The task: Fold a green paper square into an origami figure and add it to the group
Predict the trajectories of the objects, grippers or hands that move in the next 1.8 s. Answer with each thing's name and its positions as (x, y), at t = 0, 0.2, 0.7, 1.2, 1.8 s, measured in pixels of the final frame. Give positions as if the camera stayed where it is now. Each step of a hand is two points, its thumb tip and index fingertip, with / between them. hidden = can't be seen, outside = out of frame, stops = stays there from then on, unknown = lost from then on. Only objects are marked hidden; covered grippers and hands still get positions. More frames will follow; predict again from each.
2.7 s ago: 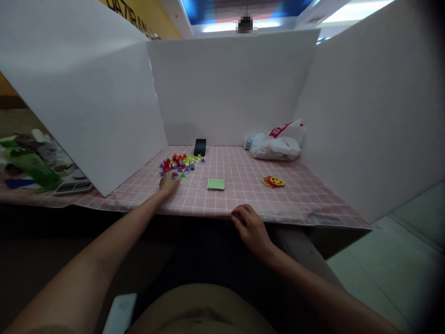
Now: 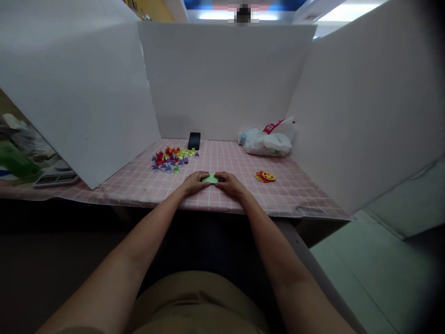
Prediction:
green paper square: (211, 179) (210, 178) (211, 178) (211, 172) (206, 152)
right hand: (216, 184)/(212, 176) (216, 182)/(212, 179) (217, 181)/(212, 180) (217, 172)/(217, 176) (210, 155)/(209, 155)

